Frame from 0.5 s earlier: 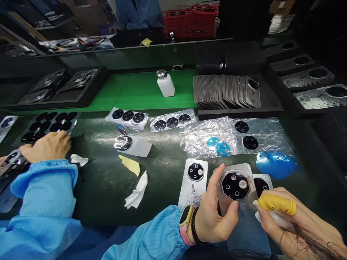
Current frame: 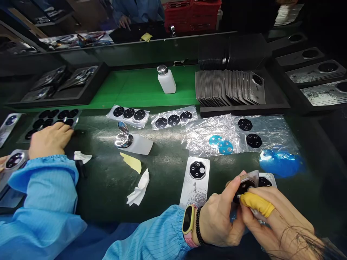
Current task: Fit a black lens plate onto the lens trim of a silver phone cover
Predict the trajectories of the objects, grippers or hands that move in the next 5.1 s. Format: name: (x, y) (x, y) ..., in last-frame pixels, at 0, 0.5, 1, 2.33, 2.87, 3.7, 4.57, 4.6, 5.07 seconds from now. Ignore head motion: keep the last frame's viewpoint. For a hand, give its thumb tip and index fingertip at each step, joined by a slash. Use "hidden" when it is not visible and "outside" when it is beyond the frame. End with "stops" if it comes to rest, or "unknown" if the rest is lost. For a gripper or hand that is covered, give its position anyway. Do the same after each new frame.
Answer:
silver phone cover: (244, 202) (243, 203) (241, 196) (250, 215) (247, 212) (247, 214) (245, 209) (245, 209) (246, 213)
white wiping cloth: hidden hidden hidden (297, 215) (265, 208) (271, 210) (264, 210) (264, 210) (266, 208)
left hand: (243, 210)/(235, 177) (238, 210)/(236, 174) (236, 203)/(234, 176) (244, 208)/(233, 162) (242, 207)/(235, 169) (241, 209)/(233, 168) (246, 213)/(238, 174) (247, 214)/(238, 174) (242, 208)/(232, 169)
right hand: (246, 202)/(240, 201) (251, 209)/(234, 203) (241, 192)/(234, 193) (281, 200)/(283, 209) (246, 194)/(245, 199) (251, 190)/(253, 200) (245, 190)/(245, 200) (245, 190)/(245, 200) (248, 190)/(247, 197)

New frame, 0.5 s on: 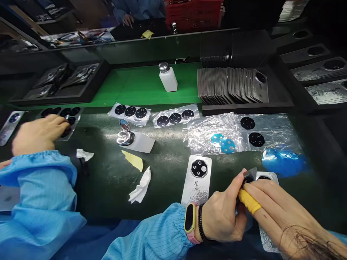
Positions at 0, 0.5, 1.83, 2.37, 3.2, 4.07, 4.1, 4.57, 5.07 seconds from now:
silver phone cover: (246, 202) (244, 195) (252, 214) (249, 211) (249, 212) (248, 207) stops
white wiping cloth: hidden hidden (300, 215) (268, 208) (274, 210) (267, 209) (267, 209) (269, 207) (267, 209)
left hand: (240, 209)/(239, 173) (238, 202)/(237, 174) (246, 207)/(235, 161) (244, 206)/(238, 167) (243, 207)/(235, 167) (248, 212)/(241, 173) (249, 213)/(241, 173) (244, 206)/(234, 167) (246, 209)/(239, 172)
right hand: (253, 208)/(236, 201) (244, 191)/(237, 191) (284, 199)/(286, 208) (249, 193)/(248, 198) (254, 189)/(255, 199) (248, 189)/(248, 199) stops

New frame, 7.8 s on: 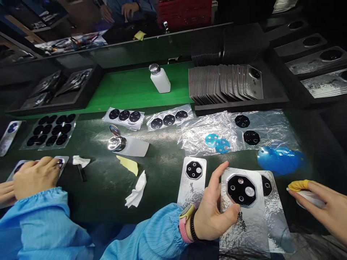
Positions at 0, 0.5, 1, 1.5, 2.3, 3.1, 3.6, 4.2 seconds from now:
silver phone cover: (244, 215) (246, 216) (244, 214) (237, 205) (235, 202) (235, 202) (237, 208) (239, 206)
black lens plate: (252, 137) (252, 137) (252, 137) (251, 137) (248, 172) (247, 181) (245, 172) (249, 170)
white wiping cloth: (309, 199) (312, 193) (316, 186) stops
left hand: (245, 205)/(228, 160) (246, 206)/(231, 163) (243, 203)/(231, 164) (237, 186)/(221, 154) (236, 181)/(232, 183) (234, 184)/(233, 186) (237, 194)/(230, 158) (238, 199)/(236, 164)

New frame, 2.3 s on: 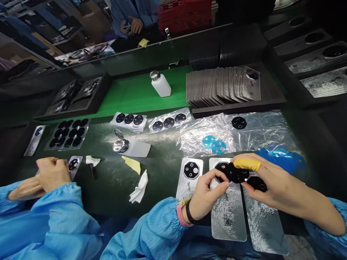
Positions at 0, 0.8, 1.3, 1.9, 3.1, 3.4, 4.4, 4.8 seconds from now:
silver phone cover: (228, 202) (228, 202) (229, 207) (230, 205) (232, 209) stops
black lens plate: (237, 173) (238, 182) (234, 173) (238, 171) (231, 182) stops
left hand: (229, 182)/(226, 183) (228, 184)/(227, 186) (230, 193)/(225, 160) (231, 199)/(229, 165) (230, 196)/(226, 159) (230, 196)/(225, 160) (231, 193)/(226, 164) (231, 193)/(226, 164)
right hand: (246, 175)/(230, 167) (239, 170)/(249, 173) (240, 164)/(248, 168) (244, 162)/(250, 165) (235, 174)/(241, 179) (236, 173)/(236, 176) (243, 171)/(242, 185) (243, 170)/(241, 183)

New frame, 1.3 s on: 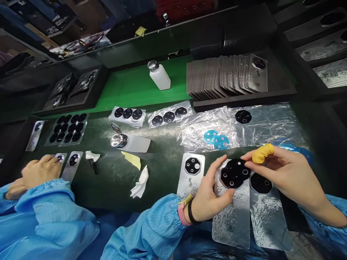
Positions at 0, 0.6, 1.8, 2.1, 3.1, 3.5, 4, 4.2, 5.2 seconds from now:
black lens plate: (239, 170) (243, 167) (235, 179) stops
left hand: (233, 190)/(228, 155) (234, 196)/(233, 161) (233, 192)/(229, 154) (233, 193)/(228, 155) (234, 190)/(229, 159) (234, 190)/(229, 160) (234, 193)/(228, 156) stops
right hand: (245, 160)/(253, 164) (250, 158)/(256, 161) (241, 171)/(246, 175) (241, 170)/(241, 172) (248, 167)/(247, 182) (247, 167)/(246, 180) (240, 169)/(246, 177) (240, 171)/(242, 175) (240, 169)/(243, 171)

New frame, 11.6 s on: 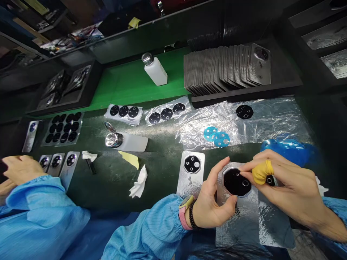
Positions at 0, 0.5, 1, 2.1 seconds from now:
silver phone cover: (237, 207) (238, 207) (236, 207) (237, 195)
left hand: (238, 197)/(229, 157) (239, 197)/(230, 158) (239, 198)/(230, 158) (232, 199)/(219, 167)
right hand: (247, 166)/(245, 180) (249, 165)/(247, 180) (250, 168)/(256, 192) (265, 177)/(253, 184)

